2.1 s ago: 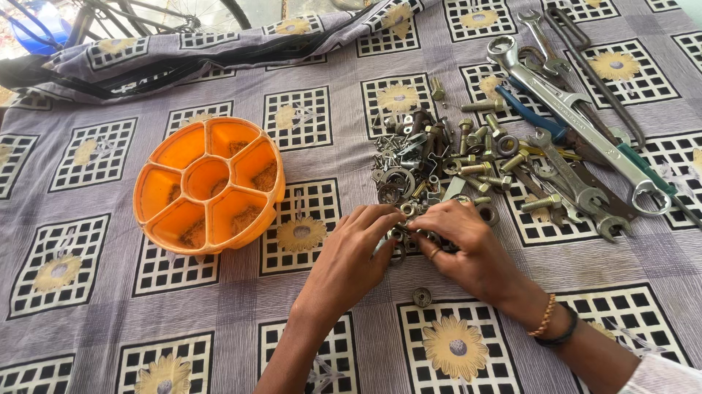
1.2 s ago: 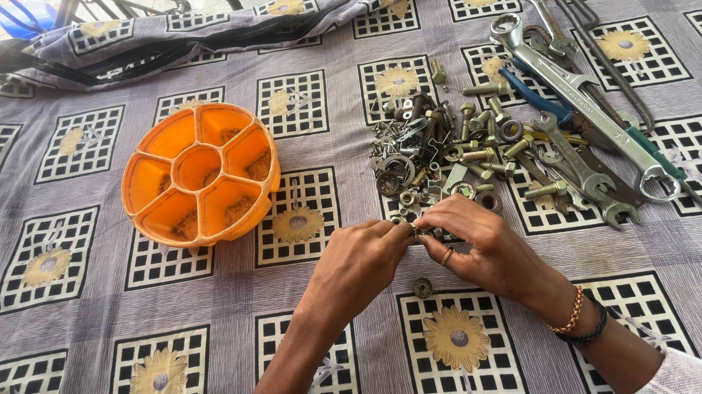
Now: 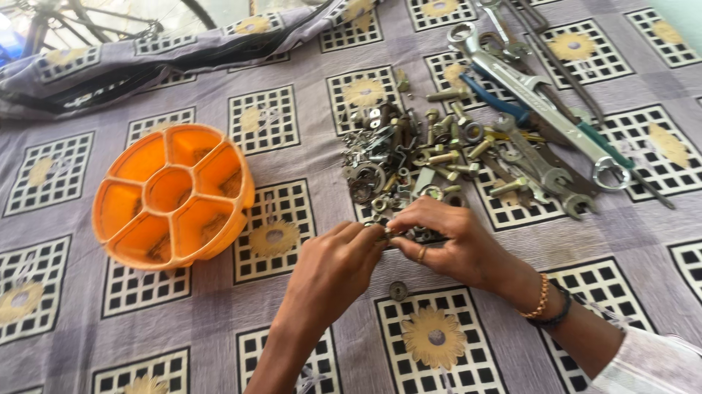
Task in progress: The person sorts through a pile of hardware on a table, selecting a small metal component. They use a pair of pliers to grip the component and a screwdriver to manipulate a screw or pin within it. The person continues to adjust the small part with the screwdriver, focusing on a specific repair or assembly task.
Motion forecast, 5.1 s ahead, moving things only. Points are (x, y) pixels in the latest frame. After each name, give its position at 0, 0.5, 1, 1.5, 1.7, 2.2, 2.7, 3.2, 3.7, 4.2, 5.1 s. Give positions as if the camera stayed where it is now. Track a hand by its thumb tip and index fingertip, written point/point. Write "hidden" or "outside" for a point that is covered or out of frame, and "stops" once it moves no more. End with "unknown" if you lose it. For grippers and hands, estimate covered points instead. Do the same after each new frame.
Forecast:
orange compartment tray: (172, 194) (172, 194) (172, 194) (172, 194) (172, 194) (172, 194) (172, 194) (173, 193) (70, 221) (61, 227) (52, 231)
long silver ring spanner: (534, 102) (534, 102) (534, 102) (534, 102) (534, 102) (534, 102) (520, 99) (522, 109) (544, 96) (542, 91) (348, 207)
dull grey open-end spanner: (530, 151) (530, 151) (530, 151) (513, 129) (485, 146) (409, 194) (421, 204) stops
dark grey open-end spanner: (546, 182) (546, 182) (546, 182) (549, 192) (550, 196) (516, 206) (482, 216) stops
left hand: (386, 247)/(381, 236) (381, 243)/(376, 230) (371, 243)/(369, 234) (374, 239)/(371, 230) (374, 238)/(370, 219) (386, 246)/(383, 212) (393, 252)/(389, 230) (251, 214)/(221, 187) (143, 232)/(136, 214) (153, 229)/(123, 225) (355, 211)/(353, 179)
right hand: (398, 249)/(392, 226) (391, 250)/(390, 229) (397, 246)/(395, 233) (491, 157)/(531, 127) (450, 172)/(485, 141) (422, 177)/(433, 158) (525, 137)/(558, 115) (529, 146)/(551, 124) (553, 132)/(568, 126) (562, 132)/(568, 128) (375, 252)/(367, 270)

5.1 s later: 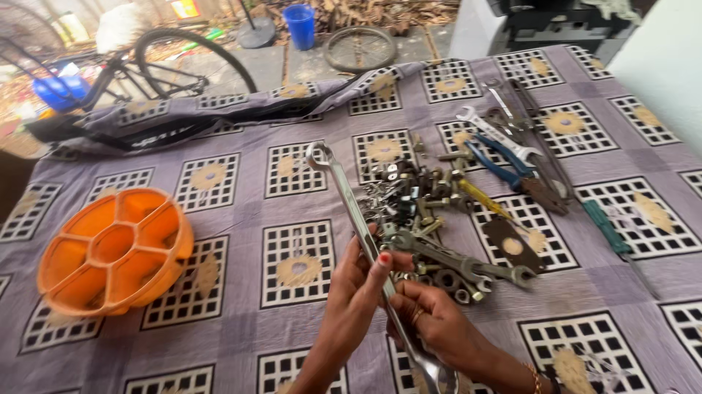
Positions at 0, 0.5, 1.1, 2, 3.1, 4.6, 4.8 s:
long silver ring spanner: (375, 254) (277, 258) (243, 251) (243, 253) (241, 253) (235, 255) (235, 255)
short dark rod with loop handle: hidden hidden (519, 147) (519, 147) (521, 172) (332, 296) (335, 299)
large shiny open-end spanner: (496, 135) (496, 135) (496, 135) (531, 163) stops
blue-handled pliers: (518, 177) (518, 177) (529, 185) (495, 188) stops
left hand: (381, 258)/(380, 230) (284, 237)/(290, 231) (255, 250)/(246, 235) (262, 251)/(249, 239) (264, 250)/(252, 241) (296, 290)/(308, 252) (326, 295)/(322, 261)
right hand: (395, 298)/(386, 314) (491, 234)/(481, 234) (540, 219)/(562, 195) (540, 213)/(545, 213) (520, 215)/(532, 204) (397, 328)/(384, 297) (409, 327)/(395, 302)

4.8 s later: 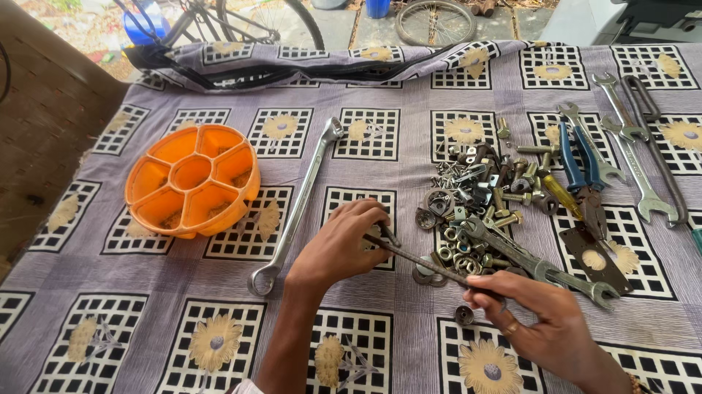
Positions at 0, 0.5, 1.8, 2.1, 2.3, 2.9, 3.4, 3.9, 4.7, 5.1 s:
long silver ring spanner: (298, 204) (298, 204) (298, 204) (297, 195) (279, 193) stops
short dark rod with loop handle: (415, 259) (332, 168) (360, 172) (346, 167) (343, 169) (347, 165) (337, 179) stops
long hooked rod with loop handle: (658, 153) (658, 153) (658, 153) (658, 153) (666, 143) (667, 167) (626, 122) (477, 269) (348, 142) (383, 131)
green-handled screwdriver: (698, 241) hidden hidden outside (683, 304) stops
left hand: (388, 257)/(389, 222) (351, 191)/(343, 202) (340, 198)/(333, 188) (316, 197)/(308, 191) (314, 198)/(306, 190) (322, 193)/(315, 186) (343, 186)/(335, 169) (398, 200)/(380, 202) (348, 186)/(355, 200) (383, 201)/(388, 210)
right hand: (478, 305)/(467, 277) (480, 288)/(479, 239) (688, 232)/outside (695, 224)/(695, 226) (683, 198)/(695, 209) (678, 218)/(683, 204) (646, 200)/(627, 199) (595, 288)/(542, 299) (553, 240)/(541, 236) (595, 206)/(596, 200)

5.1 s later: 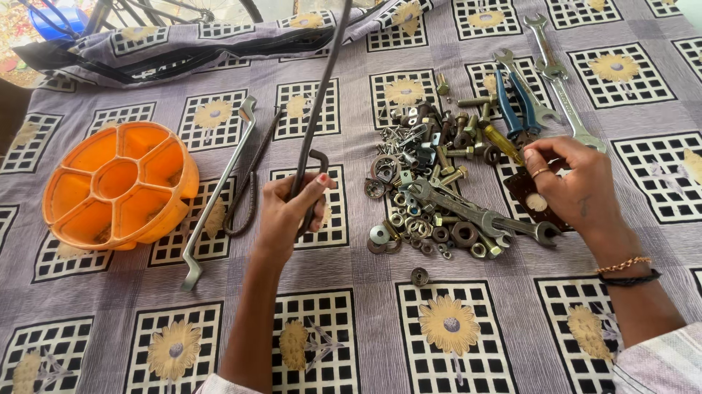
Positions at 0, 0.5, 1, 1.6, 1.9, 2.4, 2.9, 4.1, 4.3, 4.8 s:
long hooked rod with loop handle: (317, 109) (312, 163) (249, 166) (364, 180) (391, 166) (384, 196) (398, 148) (396, 186) (401, 190) (368, 185)
left hand: (323, 182)/(331, 190) (314, 167)/(311, 152) (342, 182)/(346, 174) (434, 238)/(416, 211) (350, 190)/(347, 184) (279, 174)/(276, 165) (315, 180)/(300, 149) (309, 165)/(273, 132) (314, 178)/(293, 147) (312, 175)/(256, 136)
right hand: (528, 155)/(530, 149) (509, 169)/(510, 159) (486, 186)/(488, 172) (427, 247)/(415, 224) (443, 227)/(439, 194) (436, 242)/(438, 224) (450, 225)/(455, 198) (449, 239)/(449, 229) (438, 239)/(441, 233) (432, 246)/(431, 225)

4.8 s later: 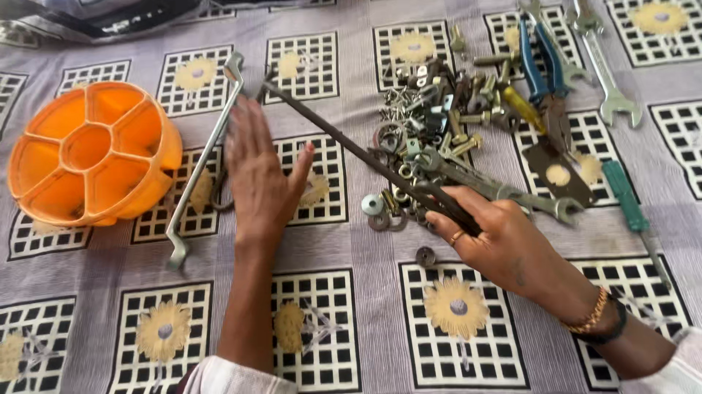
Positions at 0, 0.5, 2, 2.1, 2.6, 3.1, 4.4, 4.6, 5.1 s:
long hooked rod with loop handle: (367, 160) (376, 185) (370, 206) (370, 207) (366, 207) (341, 179) (335, 182) (337, 196) (346, 210)
dull grey open-end spanner: (466, 178) (466, 178) (482, 173) (481, 172) (479, 180) (491, 172) (416, 220) (398, 245) (411, 249)
left hand: (310, 150)/(249, 108) (323, 180)/(258, 121) (437, 291)/(441, 250) (443, 296)/(442, 251) (429, 275)/(434, 236) (405, 227)/(404, 198) (425, 245)/(419, 207) (431, 263)/(403, 239) (374, 261)/(401, 219)
right hand: (435, 224)/(434, 202) (433, 234)/(431, 216) (470, 213)/(475, 172) (474, 207)/(478, 178) (463, 199)/(471, 181) (476, 183)/(485, 169) (442, 236)/(428, 241) (433, 266)/(409, 258) (445, 266)/(425, 254)

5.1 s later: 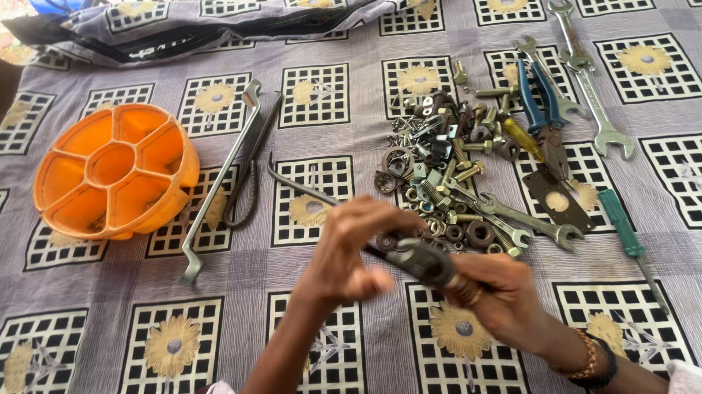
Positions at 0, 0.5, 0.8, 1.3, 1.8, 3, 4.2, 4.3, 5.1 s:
long hooked rod with loop handle: (356, 224) (400, 265) (401, 258) (403, 270) (393, 261) (413, 287) (363, 261) (366, 265) (384, 280)
dull grey open-end spanner: (428, 265) (404, 289) (403, 289) (400, 290) (415, 320) (406, 306) (403, 368) (404, 378) (400, 302)
left hand: (386, 277)/(408, 236) (378, 204)/(409, 219) (383, 192)/(414, 194) (399, 207)/(424, 202) (386, 194)/(410, 196) (415, 222)/(436, 230) (365, 197)/(382, 218) (367, 202)/(386, 222) (388, 208)/(404, 226)
right hand: (451, 284)/(431, 271) (430, 303)/(422, 267) (427, 326)/(432, 296) (426, 315)/(418, 329) (443, 330)/(429, 349) (418, 330)/(418, 330) outside/(414, 392) (429, 390)/(409, 369) (419, 323)/(399, 324)

